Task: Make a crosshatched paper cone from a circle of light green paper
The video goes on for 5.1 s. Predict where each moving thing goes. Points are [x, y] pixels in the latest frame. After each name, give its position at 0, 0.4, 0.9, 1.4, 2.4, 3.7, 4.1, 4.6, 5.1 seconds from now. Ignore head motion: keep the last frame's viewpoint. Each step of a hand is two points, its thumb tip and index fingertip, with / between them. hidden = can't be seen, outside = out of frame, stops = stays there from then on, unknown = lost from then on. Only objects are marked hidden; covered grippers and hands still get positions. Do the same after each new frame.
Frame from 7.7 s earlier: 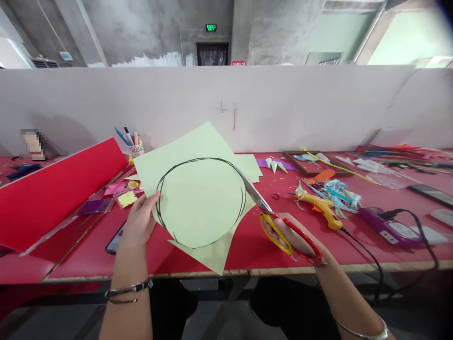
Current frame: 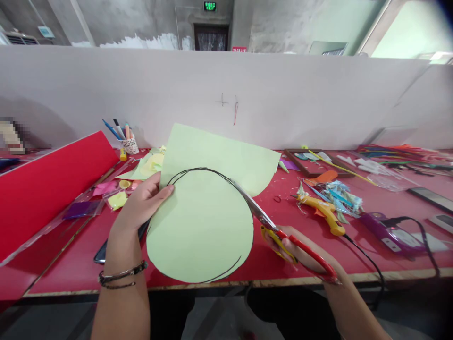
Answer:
scissors with red and yellow handles: [276, 230] [274, 229] [288, 226] [282, 214] [301, 200] [260, 219] [262, 224] [263, 222] [266, 219]
light green paper circle: [200, 226] [198, 223] [237, 210] [213, 261] [213, 232] [176, 168] [183, 169] [183, 170] [199, 180]
left hand: [176, 187]/[178, 179] [175, 187]/[176, 181] [199, 224]/[206, 211] [208, 209]/[203, 217] [194, 233]/[198, 221] [175, 197]/[182, 195] [178, 197]/[182, 191] [181, 200]/[188, 198] [196, 209]/[199, 225]
right hand: [281, 240]/[282, 253] [274, 236]/[277, 251] [283, 220]/[278, 240] [272, 217]/[269, 228] [275, 202]/[283, 208] [266, 236]/[254, 240] [272, 238]/[256, 243] [272, 236]/[257, 242] unknown

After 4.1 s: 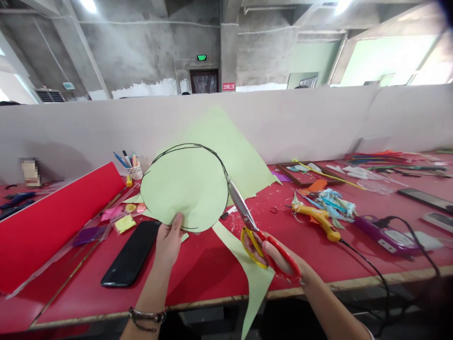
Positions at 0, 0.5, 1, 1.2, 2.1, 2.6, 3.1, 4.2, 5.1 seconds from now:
light green paper circle: [185, 188] [185, 189] [198, 196] [197, 197] [197, 198] [200, 203] [196, 197] [196, 198] [198, 201]
left hand: [181, 212]/[184, 208] [184, 215]/[190, 214] [197, 222]/[200, 238] [196, 223]/[198, 238] [195, 224]/[199, 225] [194, 228]/[197, 237] [180, 216]/[182, 213] [179, 212]/[181, 212] [179, 212]/[180, 208]

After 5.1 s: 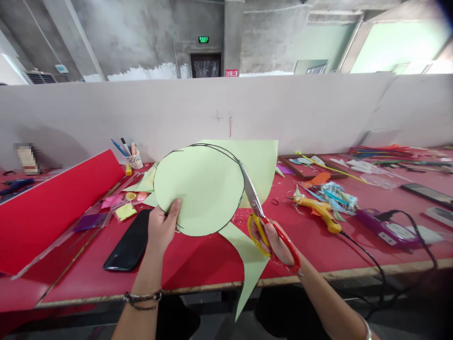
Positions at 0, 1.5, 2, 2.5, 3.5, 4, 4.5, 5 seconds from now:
light green paper circle: [199, 190] [194, 196] [192, 201] [193, 208] [201, 186] [197, 184] [194, 184] [197, 189]
large green paper offcut: hidden hidden hidden [242, 216] [254, 187] [244, 206] [239, 215] [239, 226]
left hand: [179, 201]/[180, 197] [173, 203]/[175, 200] [171, 204]/[173, 206] [171, 209]/[172, 207] [179, 199]/[180, 194] [170, 196]/[171, 191] [168, 196]/[168, 190] [171, 197]/[173, 192]

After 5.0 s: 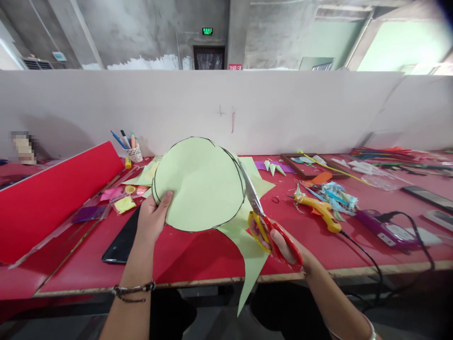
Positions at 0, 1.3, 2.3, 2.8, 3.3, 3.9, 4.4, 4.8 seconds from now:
scissors with red and yellow handles: [261, 215] [261, 219] [258, 217] [259, 218] [264, 209] [271, 204] stops
light green paper circle: [198, 184] [193, 190] [193, 197] [192, 198] [182, 183] [200, 180] [241, 197] [241, 197]
large green paper offcut: [239, 222] [239, 225] [241, 227] [239, 229] [224, 223] [224, 223] [243, 262] [235, 265]
left hand: [171, 191]/[173, 187] [166, 195]/[166, 191] [169, 198]/[171, 196] [169, 198]/[171, 197] [158, 191]/[158, 195] [192, 196]/[191, 193] [215, 246]/[210, 216] [205, 235]/[202, 218]
right hand: [272, 230]/[260, 237] [264, 223]/[260, 238] [260, 232]/[256, 235] [254, 222]/[260, 234] [263, 214]/[263, 232] [276, 202]/[266, 221] stops

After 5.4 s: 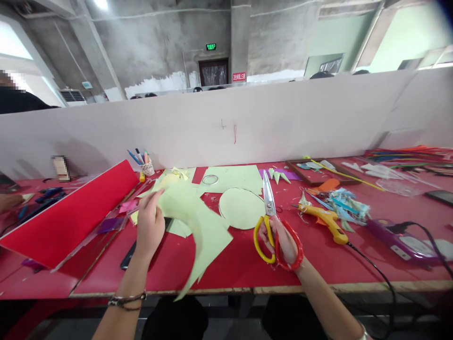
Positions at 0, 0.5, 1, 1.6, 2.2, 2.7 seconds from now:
large green paper offcut: [204, 227] [202, 239] [208, 278] [213, 269] [201, 261] [198, 244]
left hand: [159, 206]/[167, 191] [183, 217]/[184, 219] [208, 251]/[207, 234] [204, 253]/[208, 244] [198, 233]/[195, 214] [193, 246]/[202, 233]

